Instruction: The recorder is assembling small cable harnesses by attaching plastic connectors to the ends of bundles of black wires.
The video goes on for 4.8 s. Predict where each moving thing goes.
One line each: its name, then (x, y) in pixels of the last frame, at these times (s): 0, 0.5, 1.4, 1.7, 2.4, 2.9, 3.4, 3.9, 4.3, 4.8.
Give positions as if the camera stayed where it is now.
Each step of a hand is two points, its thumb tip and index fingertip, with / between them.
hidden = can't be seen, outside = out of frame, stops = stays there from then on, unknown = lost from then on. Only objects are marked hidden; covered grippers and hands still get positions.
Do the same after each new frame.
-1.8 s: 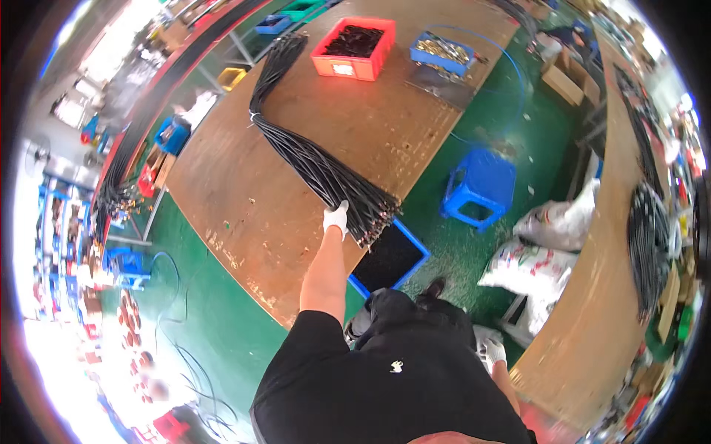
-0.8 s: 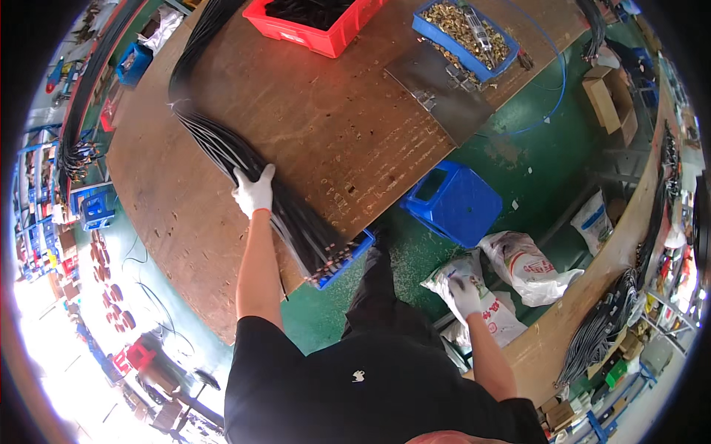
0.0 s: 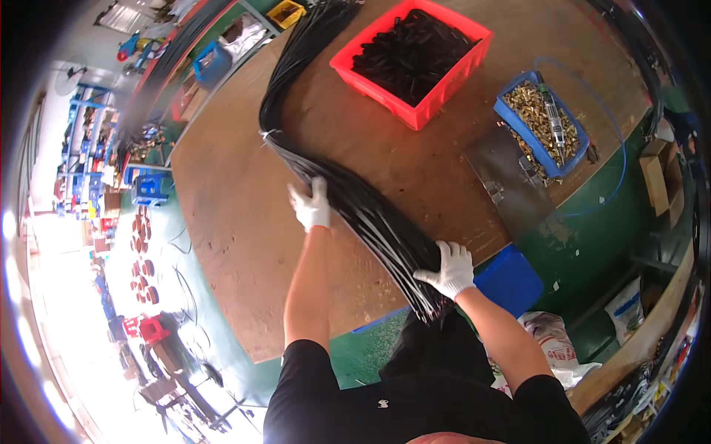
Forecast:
bundle of black cables: (338, 189) (342, 170) (356, 189) (356, 192) (351, 178) (363, 188) (359, 183) (361, 186) (354, 176) (351, 178)
left hand: (320, 179)/(288, 185) (324, 107)/(291, 93) (402, 264)/(376, 257) (412, 261)/(396, 268) (435, 280)/(420, 292) (393, 280)/(388, 283) (418, 243)/(406, 243) (436, 233)/(441, 244) (446, 220)/(403, 230) (426, 229)/(400, 229)
right hand: (415, 275)/(440, 242) (412, 282)/(433, 244) (413, 263)/(422, 249) (423, 256)/(427, 243) (398, 223)/(419, 199) (410, 218)/(420, 194) (437, 234)/(439, 230) (445, 235)/(435, 232) (455, 244)/(461, 236) (470, 95)/(466, 87)

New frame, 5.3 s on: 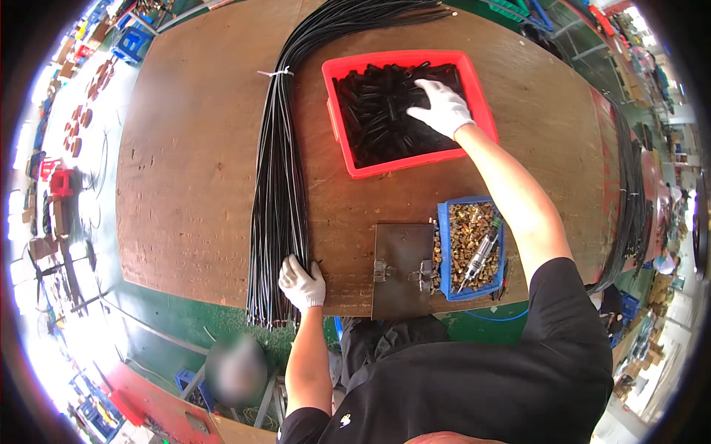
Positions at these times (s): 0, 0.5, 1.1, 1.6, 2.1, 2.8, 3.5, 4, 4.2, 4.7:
handful of black connector sleeves: hidden hidden hidden hidden hidden hidden (380, 122) (375, 133) (379, 136) (394, 114)
right hand: (413, 108)/(420, 81) (407, 172)/(423, 161) (371, 110)/(360, 70) (405, 138)/(387, 131) (378, 118)/(420, 100) (399, 123)/(398, 109) (378, 141)/(376, 113) (380, 144)/(371, 121) (386, 148)/(371, 125) (388, 126)/(393, 110)

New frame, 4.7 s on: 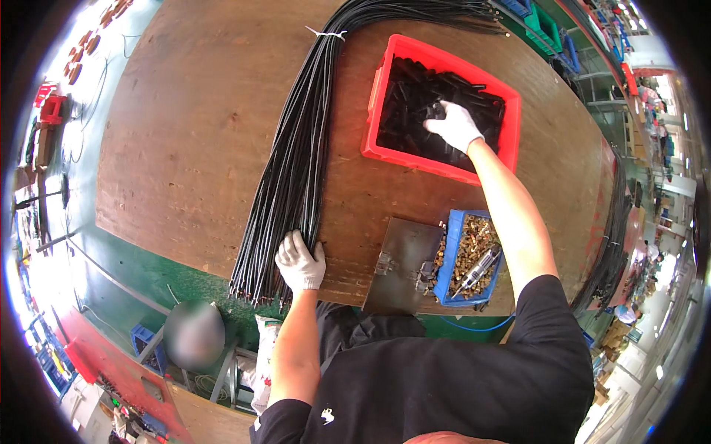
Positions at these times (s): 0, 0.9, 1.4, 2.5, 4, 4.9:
bundle of black cables: (300, 139) (289, 171) (296, 167) (298, 189) (298, 189) (294, 194)
handful of black connector sleeves: (435, 112) (389, 274) (377, 296) (363, 322) (377, 334) (360, 277)
left hand: (317, 244)/(295, 231) (308, 246)/(297, 236) (313, 243)/(305, 236) (334, 257)/(337, 258) (348, 256)/(347, 255) (335, 258)/(332, 255)
right hand: (427, 122)/(434, 107) (373, 261)/(378, 262) (360, 287)/(363, 284) (347, 326)/(347, 320) (360, 336)/(362, 334) (335, 256)/(335, 258)

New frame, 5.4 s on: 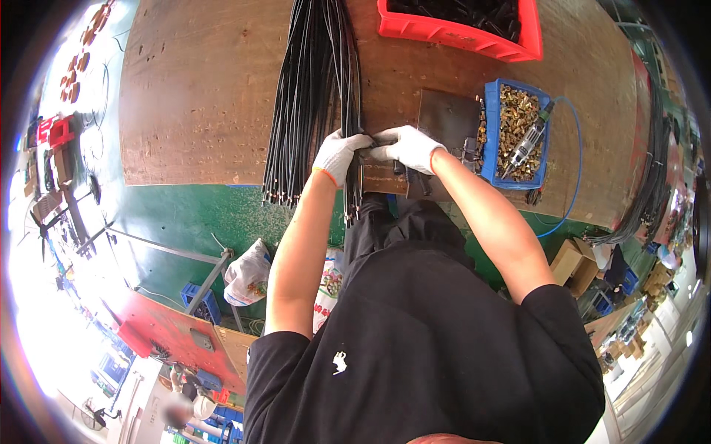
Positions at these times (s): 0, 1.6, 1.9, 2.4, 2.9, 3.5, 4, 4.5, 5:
handful of black connector sleeves: (405, 164) (413, 216) (412, 216) (412, 176) (398, 143) (401, 165) (413, 208) (408, 221) (406, 221)
right hand: (373, 154)/(370, 146) (399, 216)/(398, 212) (395, 215)/(395, 215) (377, 155)/(382, 161) (370, 111)/(372, 115) (373, 130)/(371, 135) (394, 203)/(396, 192) (391, 222)/(394, 211) (388, 210)/(388, 214)

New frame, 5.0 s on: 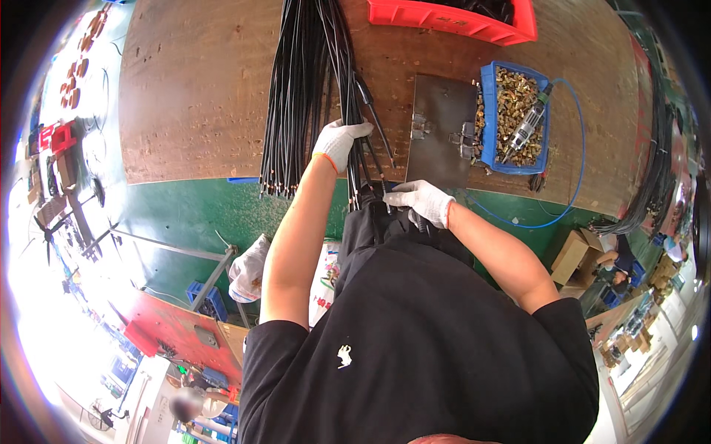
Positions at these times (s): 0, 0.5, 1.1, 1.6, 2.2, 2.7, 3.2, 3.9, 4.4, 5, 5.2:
handful of black connector sleeves: (404, 209) (388, 148) (391, 143) (398, 153) (385, 156) (404, 192) (415, 208) (388, 153) (381, 120) (394, 155) (400, 181)
left hand: (369, 126)/(367, 122) (350, 122)/(353, 125) (362, 123)/(363, 122) (357, 128)/(356, 129) (357, 126)/(355, 129) (362, 133)/(357, 132) (368, 130)/(366, 129) (352, 127)/(353, 129) (371, 130)/(369, 131) (358, 127)/(363, 129) (358, 132)/(360, 132)
right hand: (385, 198)/(386, 203) (355, 117)/(357, 119) (368, 98)/(357, 99) (363, 137)/(360, 134) (364, 153)/(367, 142) (393, 193)/(390, 180) (411, 217)/(406, 201) (360, 134)/(361, 128) (377, 80)/(377, 80) (373, 135)/(372, 135) (382, 183)/(385, 169)

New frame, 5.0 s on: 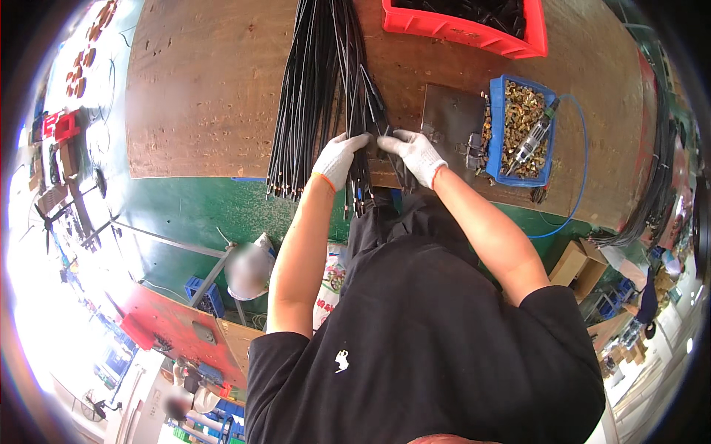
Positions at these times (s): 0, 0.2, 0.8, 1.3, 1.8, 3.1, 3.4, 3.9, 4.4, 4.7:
handful of black connector sleeves: (400, 163) (405, 189) (409, 200) (386, 127) (393, 144) (410, 199) (416, 208) (412, 200) hidden hidden
left hand: (367, 134)/(371, 136) (367, 140)/(368, 139) (379, 139)/(377, 136) (356, 133)/(358, 140) (374, 141)/(374, 138) (377, 140)/(377, 140) (381, 139)/(380, 139) (384, 140)/(382, 140) (356, 136)/(361, 145) (355, 136)/(366, 141)
right hand: (381, 143)/(380, 142) (388, 191)/(390, 176) (397, 210)/(403, 203) (367, 103)/(373, 109) (373, 120)/(373, 124) (406, 213)/(403, 194) (414, 223)/(411, 202) (404, 210)/(407, 193) (370, 112)/(378, 99) (392, 129)/(388, 107)

